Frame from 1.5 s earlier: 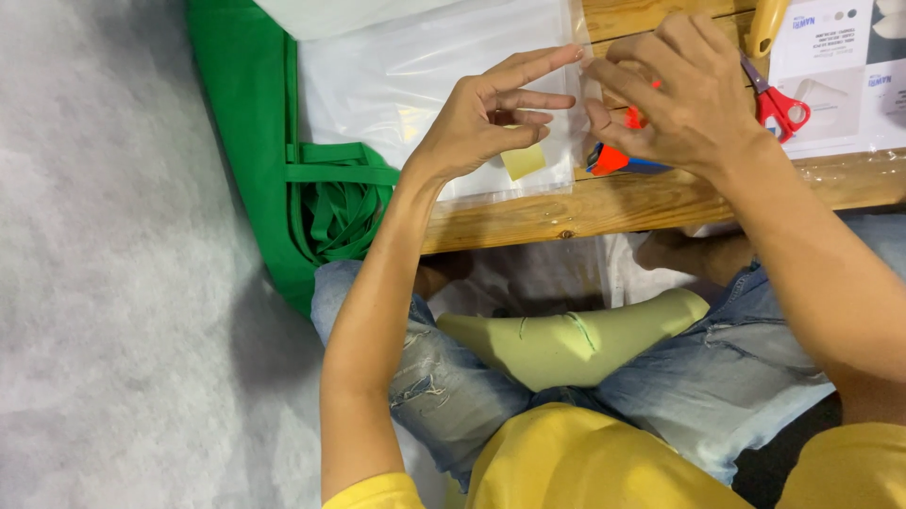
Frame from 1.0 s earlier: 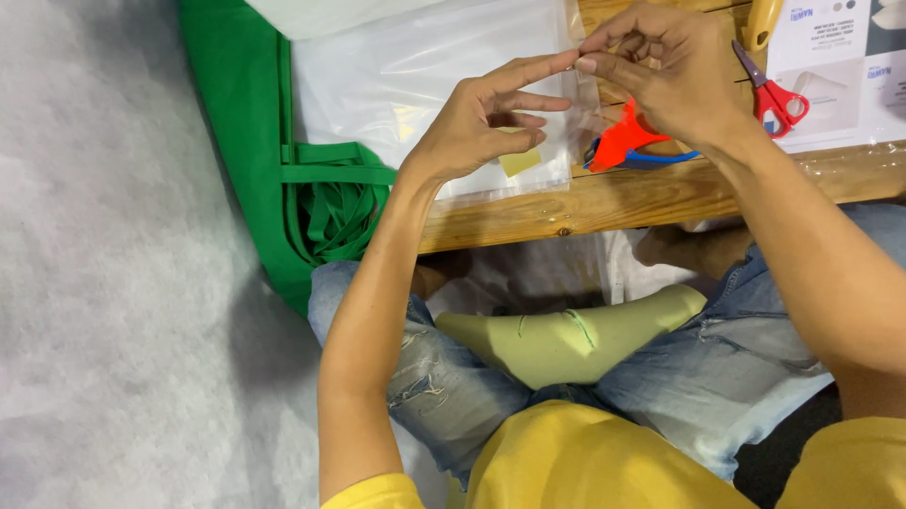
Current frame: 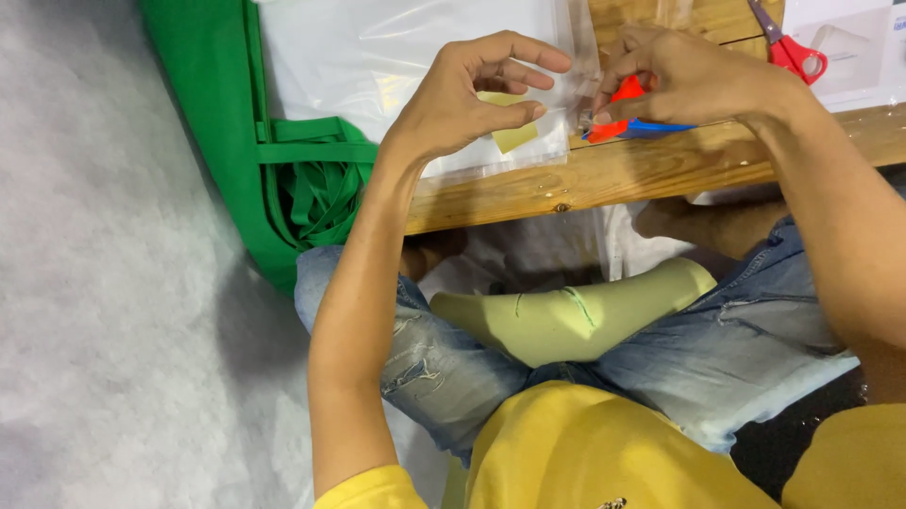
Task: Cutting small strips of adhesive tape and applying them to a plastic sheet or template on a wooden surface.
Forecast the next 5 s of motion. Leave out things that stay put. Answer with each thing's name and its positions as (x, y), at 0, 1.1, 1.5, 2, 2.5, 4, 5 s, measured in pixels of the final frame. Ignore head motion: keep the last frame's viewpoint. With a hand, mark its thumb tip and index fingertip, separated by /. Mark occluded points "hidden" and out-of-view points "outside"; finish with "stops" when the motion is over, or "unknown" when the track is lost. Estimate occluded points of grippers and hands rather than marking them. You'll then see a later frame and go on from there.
red and blue tape dispenser: (630, 110) (624, 110) (624, 113) (622, 113) (651, 90) stops
left hand: (545, 113)/(560, 70) (539, 117)/(559, 70) (538, 118)/(558, 72) (538, 119)/(559, 73) (540, 102)/(551, 66) (532, 78)/(541, 33) (518, 70)/(519, 17)
right hand: (603, 117)/(596, 115) (598, 120)/(584, 113) (590, 132)/(582, 120) (594, 132)/(577, 113) (600, 80)/(616, 64) (541, 47)/(552, 45) (792, 79)/(808, 68)

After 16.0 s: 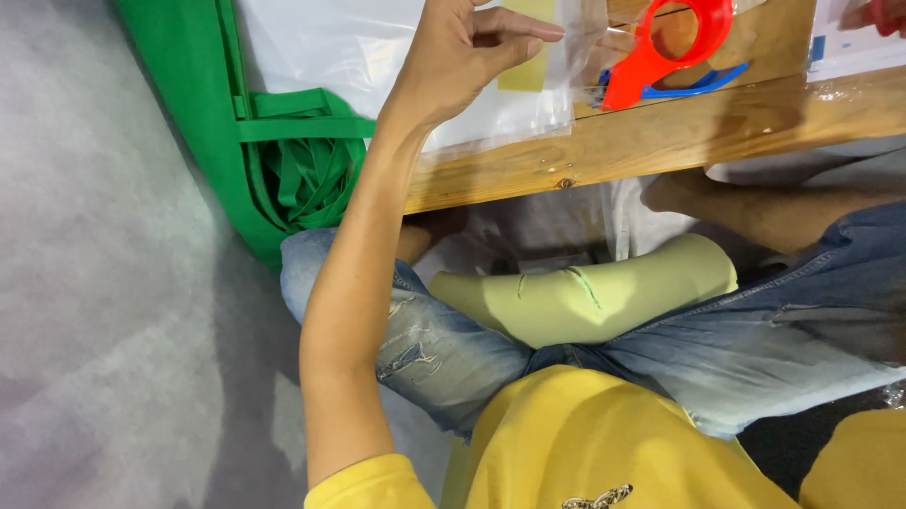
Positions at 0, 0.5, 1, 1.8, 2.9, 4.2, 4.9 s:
left hand: (539, 45)/outside (531, 53)/outside (537, 48)/outside (539, 48)/outside (534, 56)/outside (532, 45)/outside (532, 52)/(546, 17)

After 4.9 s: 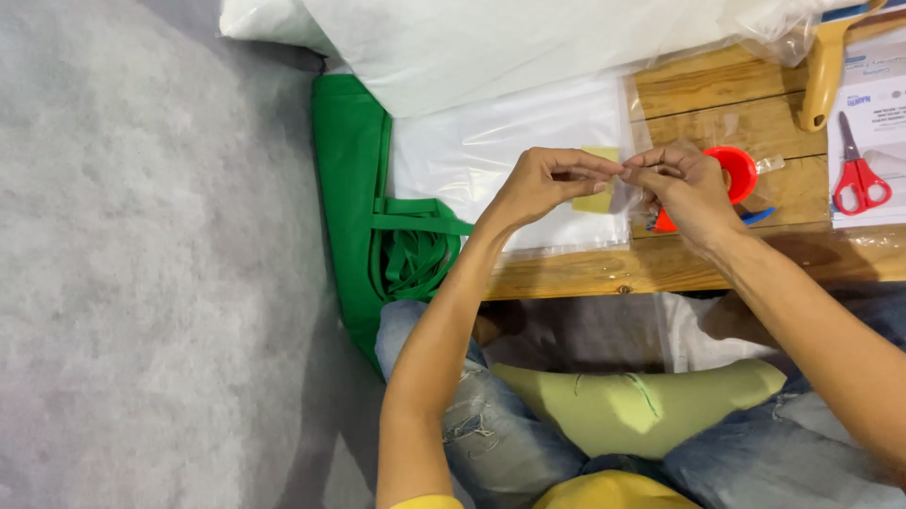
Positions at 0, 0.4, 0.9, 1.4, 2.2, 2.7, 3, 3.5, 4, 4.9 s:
yellowish clear tape roll: (596, 181) (596, 181) (596, 181) (596, 181) (590, 180) (573, 178) (571, 177) (560, 191) (562, 188) (566, 184)
left hand: (608, 190)/(620, 169) (611, 190)/(622, 165) (609, 197)/(627, 164) (605, 185)/(617, 153) (593, 159)/(601, 127) (567, 137)/(578, 117) (546, 120)/(554, 100) (524, 112)/(535, 88) (525, 115)/(539, 80) (549, 129)/(560, 96)
right hand: (626, 175)/(629, 167) (630, 173)/(634, 166) (633, 177)/(638, 162) (889, 147)/(890, 146) (593, 195)/(616, 157) (583, 199)/(592, 165) (577, 212)/(586, 179) (574, 226)/(586, 201) (580, 221)/(596, 197) (577, 220)/(587, 201)

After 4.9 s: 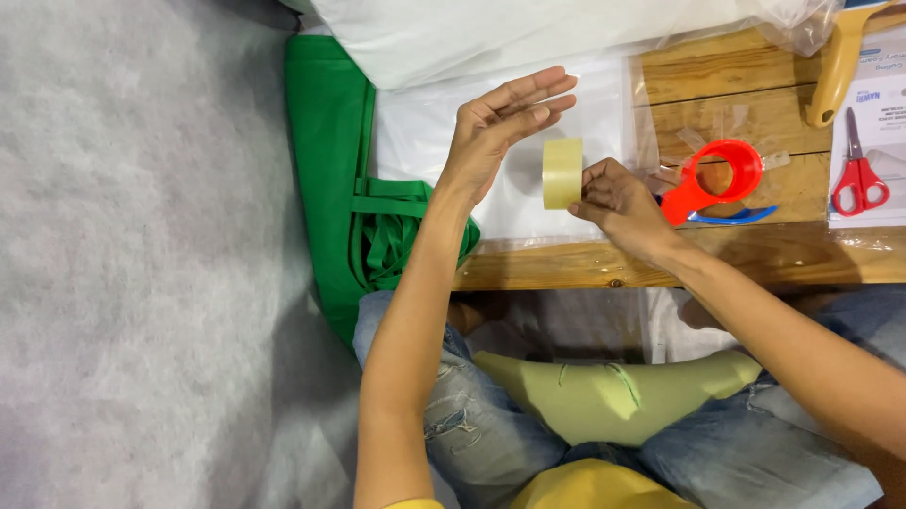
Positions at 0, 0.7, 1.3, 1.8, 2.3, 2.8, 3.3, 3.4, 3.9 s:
red-handled scissors: (856, 170) (855, 171) (854, 172) (887, 135) (681, 157) (669, 155) (661, 154) stops
left hand: (548, 111)/(561, 74) (557, 126)/(576, 88) (544, 134)/(571, 89) (543, 147)/(574, 97) (548, 150)/(584, 109) (555, 154)/(590, 116) stops
right hand: (568, 208)/(580, 188) (779, 140)/(791, 123) (855, 192)/(902, 200) (865, 158)/(864, 143) (709, 174)/(714, 167) (673, 189)/(709, 169) (675, 179)/(703, 167) (681, 173)/(707, 167) (679, 167)/(709, 168)

